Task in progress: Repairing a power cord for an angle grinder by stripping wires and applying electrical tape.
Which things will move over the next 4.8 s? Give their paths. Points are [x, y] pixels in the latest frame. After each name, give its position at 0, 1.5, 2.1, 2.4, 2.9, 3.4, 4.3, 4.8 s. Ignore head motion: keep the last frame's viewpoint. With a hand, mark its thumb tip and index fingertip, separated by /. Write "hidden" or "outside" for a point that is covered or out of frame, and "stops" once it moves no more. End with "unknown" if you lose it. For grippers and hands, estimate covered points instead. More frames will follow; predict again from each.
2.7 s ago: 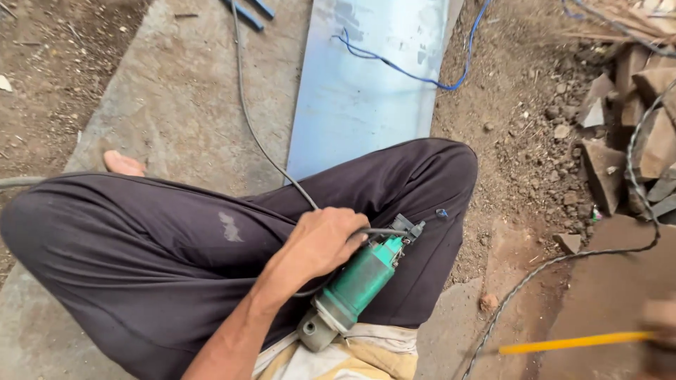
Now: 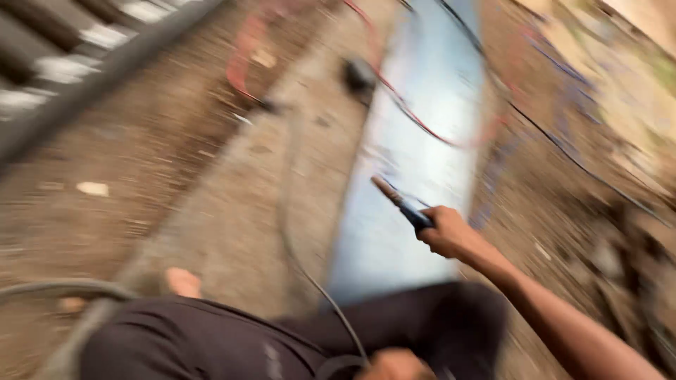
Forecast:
blue-handled pliers: [407, 208] outside outside outside outside hidden hidden outside
grey power cord: [301, 269] [340, 269] [341, 272] [340, 271] [339, 273] [345, 285] [305, 327] [327, 336]
small blue plastic piece: [540, 369] [540, 369] [540, 369] [540, 369] [540, 369] outside outside outside
left hand: [421, 379]/[426, 373] outside/[467, 343] outside/[472, 342] outside/[474, 347] outside/[458, 372] outside/[443, 377] outside outside
right hand: [424, 231]/[420, 230] outside outside outside outside outside/[489, 379] outside outside

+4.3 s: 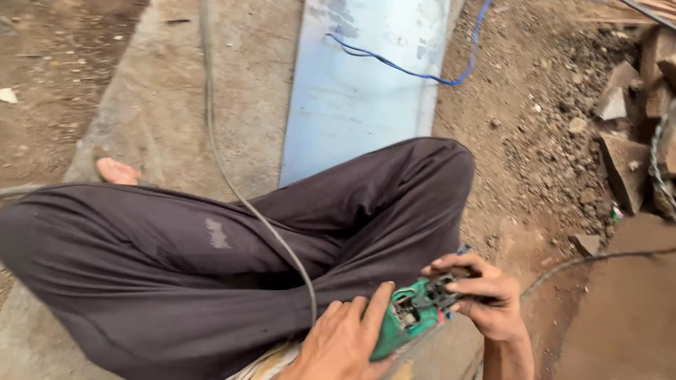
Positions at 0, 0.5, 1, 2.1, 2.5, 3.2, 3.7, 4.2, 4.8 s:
green angle grinder: [393, 325] [392, 288] [368, 278] [370, 285] [372, 277] [378, 284] [376, 297] [376, 297] [379, 281]
grey power cord: [238, 195] [254, 198] [270, 198] [272, 206] [269, 202] [289, 197] [320, 279] [484, 197] [497, 185]
small blue plastic piece: [464, 249] [523, 277] [513, 280] hidden hidden hidden hidden hidden hidden
left hand: [388, 355]/[383, 280] [369, 303]/[394, 267] [400, 323]/[416, 293] [405, 311]/[388, 294] [422, 290]/[423, 257] [405, 307]/[407, 261] [293, 285]/[290, 254] [422, 185]/[439, 141] [403, 295]/[408, 284]
right hand: [451, 305]/[449, 282] [447, 299]/[478, 278] [448, 304]/[475, 271] [431, 306]/[437, 295] [436, 291]/[445, 283] [470, 295]/[471, 278] [448, 368]/[454, 354] [486, 233]/[482, 227] [416, 317]/[426, 301]

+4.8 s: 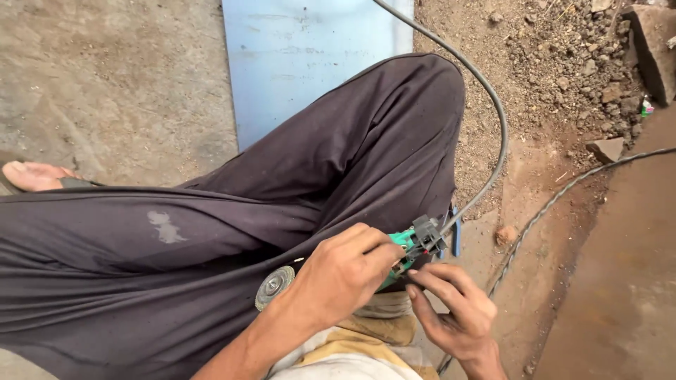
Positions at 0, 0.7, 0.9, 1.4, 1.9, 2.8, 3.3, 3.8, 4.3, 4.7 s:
left hand: [390, 268]/[396, 255] [430, 292]/[439, 267] [430, 287]/[446, 267] [422, 286]/[428, 279] [429, 282]/[431, 278] [424, 291]/[445, 276] [429, 284]/[446, 275] [427, 289]/[441, 273] [426, 288]/[448, 273] [425, 287]/[446, 267]
right hand: [411, 284]/[419, 268] [423, 295]/[444, 272] [424, 298]/[443, 279] [431, 294]/[457, 288] [435, 285]/[456, 289] [434, 290]/[447, 281] [441, 282]/[447, 267] [440, 289]/[453, 278] [444, 286]/[454, 277] [447, 287]/[467, 262]

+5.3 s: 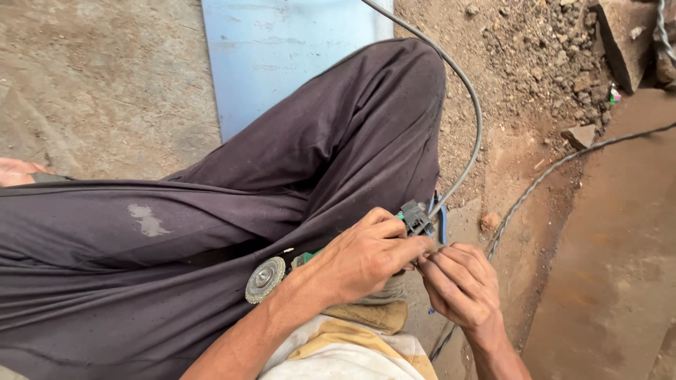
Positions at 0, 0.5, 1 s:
left hand: [410, 263]/[428, 246] [414, 269]/[442, 249] [418, 270]/[442, 253]
right hand: [422, 260]/[424, 258] [431, 270]/[431, 251] [422, 269]/[428, 261]

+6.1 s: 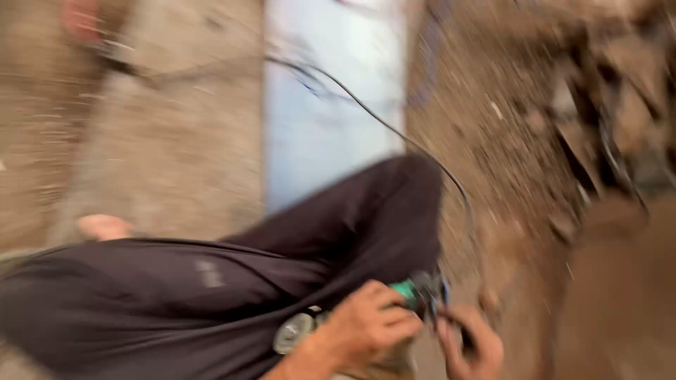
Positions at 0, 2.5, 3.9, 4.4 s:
green angle grinder: [364, 311] hidden [345, 323] [344, 323]
grey power cord: [407, 139] [290, 94] [382, 165] [382, 165]
right hand: [451, 344]/[451, 331] [292, 87]/[280, 84] [429, 317]/[403, 297] [423, 314]/[409, 298]

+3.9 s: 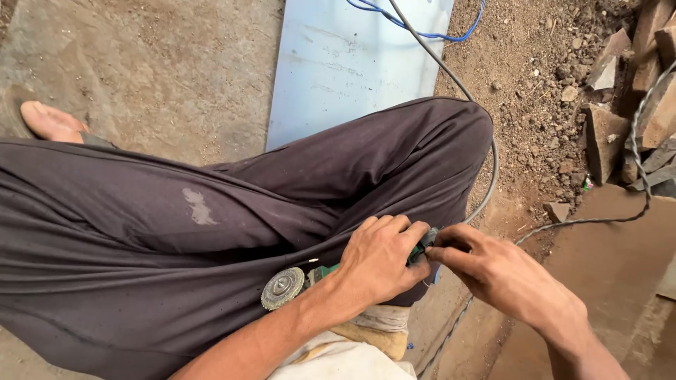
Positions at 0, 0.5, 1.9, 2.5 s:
left hand: [425, 264]/[421, 229] [425, 264]/[419, 234] [429, 271]/[423, 236] [438, 269]/[426, 239]
right hand: [454, 275]/[427, 250] [445, 270]/[434, 252] [447, 266]/[437, 254] [452, 265]/[456, 246]

